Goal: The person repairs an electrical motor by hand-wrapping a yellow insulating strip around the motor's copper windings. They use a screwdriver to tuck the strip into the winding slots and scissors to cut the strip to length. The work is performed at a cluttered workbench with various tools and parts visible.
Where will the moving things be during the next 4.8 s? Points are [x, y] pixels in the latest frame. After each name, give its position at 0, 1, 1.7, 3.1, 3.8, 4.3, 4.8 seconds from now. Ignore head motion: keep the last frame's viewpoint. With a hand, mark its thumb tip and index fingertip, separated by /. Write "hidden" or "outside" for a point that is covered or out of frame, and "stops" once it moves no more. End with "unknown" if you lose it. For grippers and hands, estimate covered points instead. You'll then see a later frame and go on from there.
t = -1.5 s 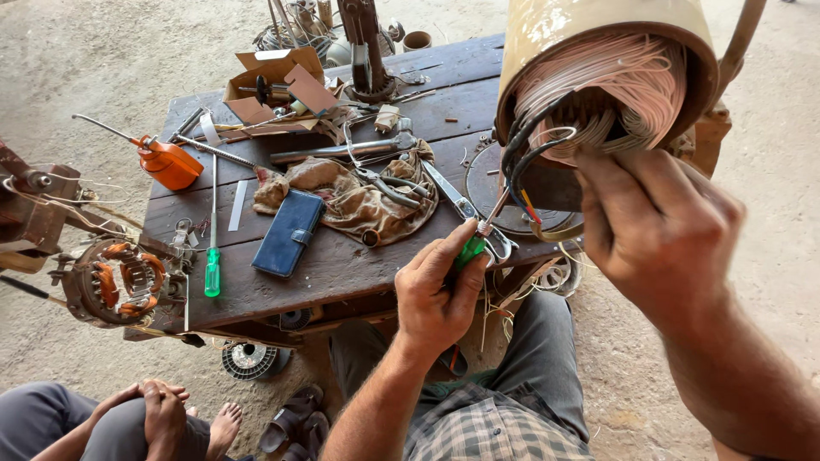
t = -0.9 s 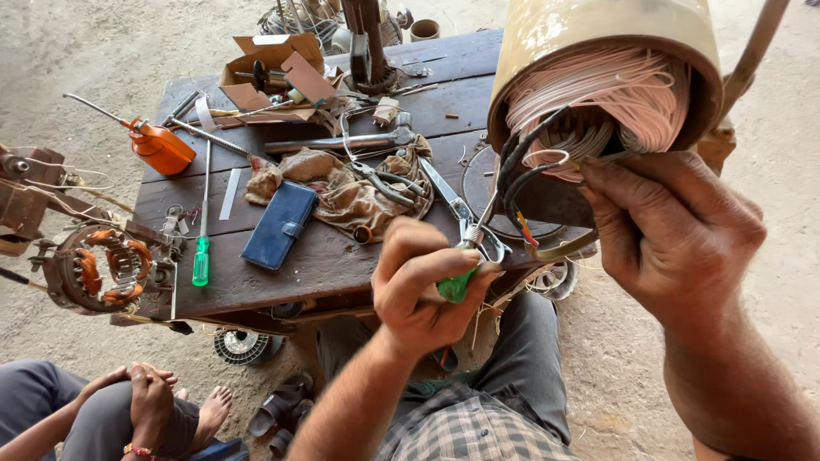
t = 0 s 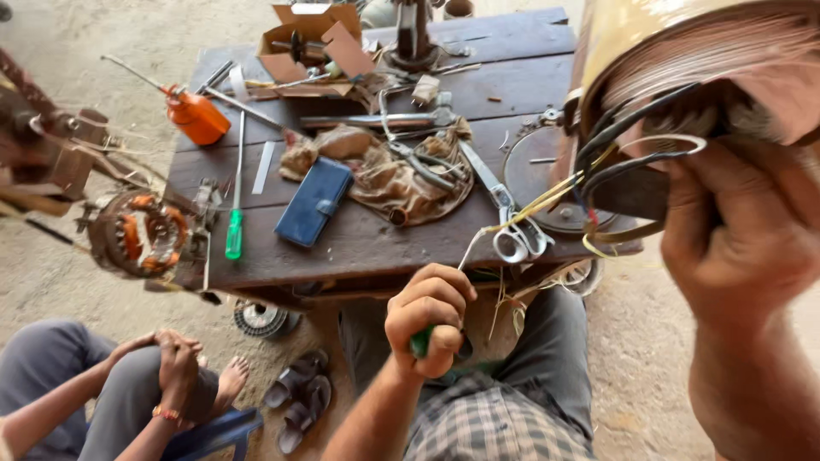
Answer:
small green-handled screwdriver: [429, 330] hidden [446, 219] stops
yellow insulating strip: [545, 201] [549, 221] [544, 255] [584, 264] [594, 234] [574, 239] [580, 203]
left hand: [444, 327]/[452, 321] [482, 244]/[466, 238] [534, 247]/[525, 229] [570, 275]/[616, 258] [588, 240]/[613, 209] [563, 233]/[583, 202] [491, 264]/[494, 228]
right hand: [676, 160]/[683, 144] [673, 156]/[647, 143] [684, 179]/[689, 158] [680, 216]/[722, 190] [639, 224]/[651, 209] [633, 236]/[675, 196] [643, 255]/[674, 203]

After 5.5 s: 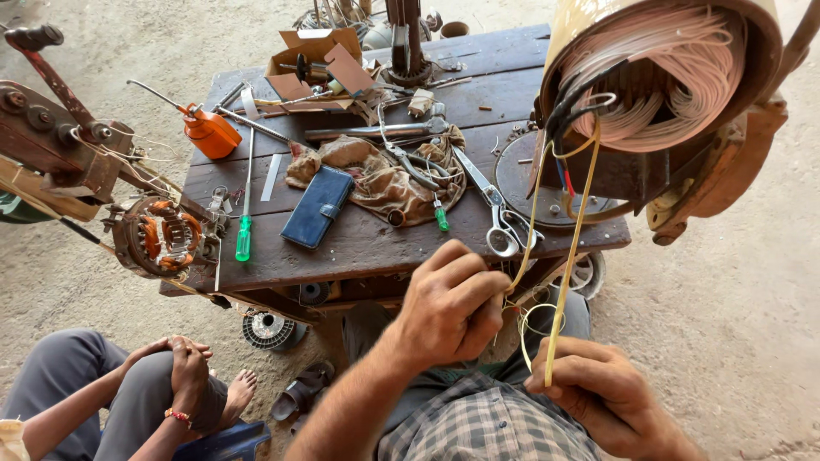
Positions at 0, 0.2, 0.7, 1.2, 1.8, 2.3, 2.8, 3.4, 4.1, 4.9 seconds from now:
yellow insulating strip: [569, 266] [579, 261] [579, 265] [573, 245] [564, 266] [578, 286] [531, 289] [639, 231] [515, 256] [603, 261]
left hand: [499, 301]/[506, 286] [542, 310]/[548, 295] [558, 292]/[565, 280] [548, 274]/[555, 273] [543, 301]/[553, 305] [575, 324]/[583, 328] [507, 327]/[520, 325] [574, 123]/[611, 101] [561, 130]/[601, 112] [581, 121]/[618, 115]
right hand: [550, 386]/[541, 377] [559, 387]/[552, 379] [577, 278]/[618, 243] [580, 190]/[602, 192] [585, 145]/[611, 128] [580, 134]/[598, 107] [534, 249]/[532, 230] [628, 232]/[603, 232] [524, 236]/[517, 220] [599, 238]/[589, 233]

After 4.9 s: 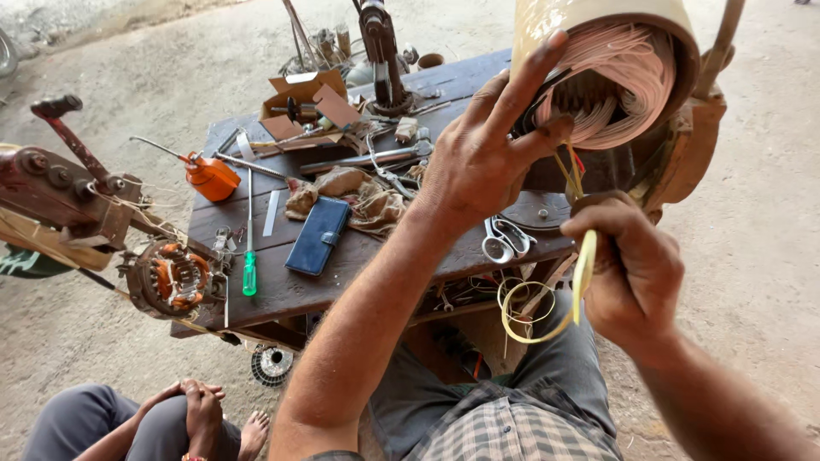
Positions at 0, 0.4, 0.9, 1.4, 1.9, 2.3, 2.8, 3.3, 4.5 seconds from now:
yellow insulating strip: [587, 250] [596, 291] [615, 222] [575, 241] [555, 241] [563, 193] [588, 211] [565, 234] [587, 193]
left hand: [549, 128]/[581, 120] [554, 217]/[573, 190] [546, 200]/[540, 173] [561, 250]/[575, 216] [550, 238]/[563, 223] [559, 241]/[566, 231] [581, 266]/[587, 248] [574, 270]/[556, 261] [552, 190]/[547, 204]
right hand: [580, 229]/[570, 226] [578, 269]/[579, 259] [630, 271]/[623, 255] [570, 278]/[562, 272] [582, 219]/[582, 202] [561, 181]/[576, 157] [595, 194]/[583, 184] [638, 236]/[611, 237] [630, 155]/[603, 116]

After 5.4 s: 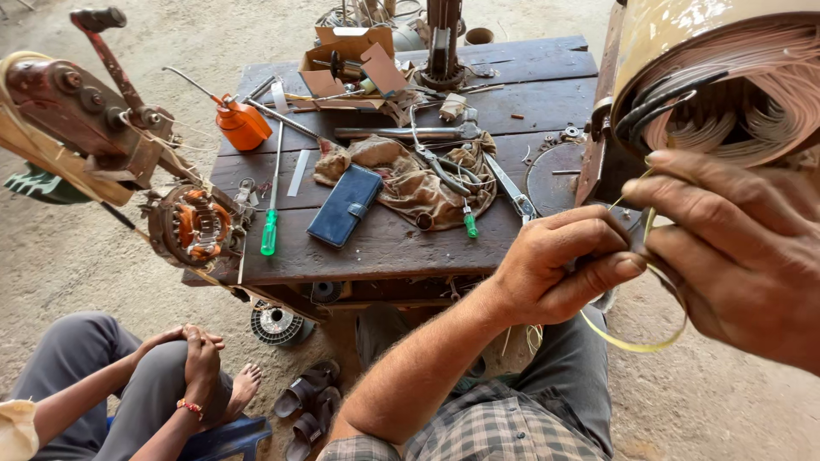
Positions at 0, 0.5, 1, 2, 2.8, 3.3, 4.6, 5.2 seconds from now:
yellow insulating strip: [648, 230] [673, 195] [736, 163] [644, 257] [683, 152] [674, 146] [702, 205] [671, 209]
left hand: [637, 273]/[619, 267] [640, 203]/[630, 190] [646, 171]/[619, 149] [652, 127]/[611, 143] [631, 163]/[595, 149] [619, 164]/[593, 138] [671, 222]/[676, 191] [654, 224]/[656, 166]
right hand: [639, 250]/[656, 223] [773, 197]/[741, 202] [661, 203]/[699, 180] [653, 202]/[649, 208] [739, 171]/[750, 169] [745, 200]/[745, 171] [690, 311]/[720, 305] [641, 230]/[640, 212]

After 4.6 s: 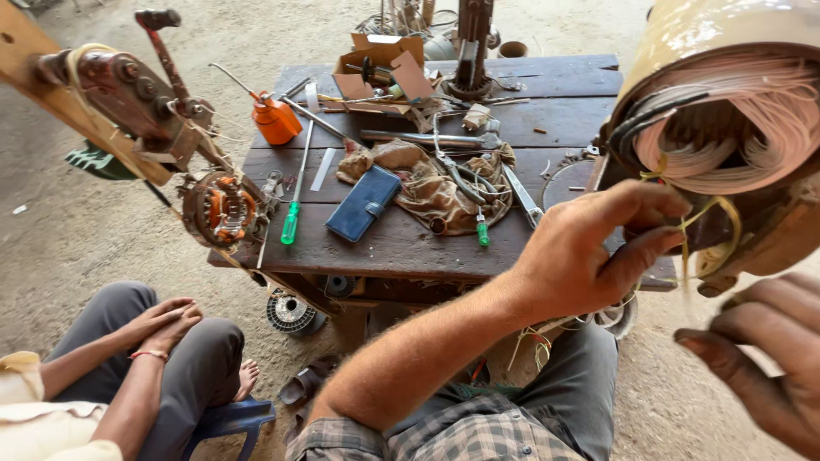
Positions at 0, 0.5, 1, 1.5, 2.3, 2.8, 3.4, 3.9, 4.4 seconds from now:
yellow insulating strip: [685, 224] [669, 230] hidden hidden [699, 190] [721, 198] [713, 198] [633, 175] [657, 185]
left hand: [670, 243]/[677, 213] [658, 245]/[664, 188] [573, 267]/[574, 258] [648, 235]/[646, 210] [570, 190]/[572, 174] [621, 276]/[604, 263] [610, 251]/[598, 224] [492, 208]/[504, 225] [560, 219]/[521, 159]
right hand: [691, 335]/[722, 332] [650, 252]/[650, 233] unknown

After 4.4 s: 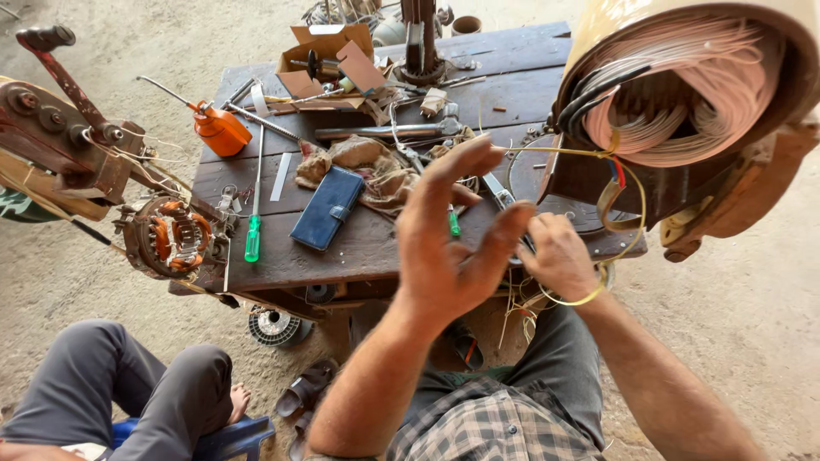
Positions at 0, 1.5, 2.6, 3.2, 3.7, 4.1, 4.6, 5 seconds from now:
yellow insulating strip: [615, 163] [571, 170] [578, 169] [581, 175] [581, 173] [522, 210] [442, 334] [461, 305]
large silver scissors: [504, 200] [739, 326] outside [808, 257] [772, 251] [744, 283] [557, 229] [501, 203]
left hand: [523, 209]/[475, 150] [557, 194]/[543, 172] [555, 186]/[551, 174] [565, 199]/[577, 163] [563, 199]/[580, 159] [516, 225]/[524, 184] [432, 311]/[442, 305] [432, 283]/[463, 287]
right hand: [518, 245]/[525, 229] [793, 439]/[803, 382] outside outside [810, 363]/outside [785, 378]/[805, 351] [564, 267]/[575, 273] [501, 247]/[507, 231]

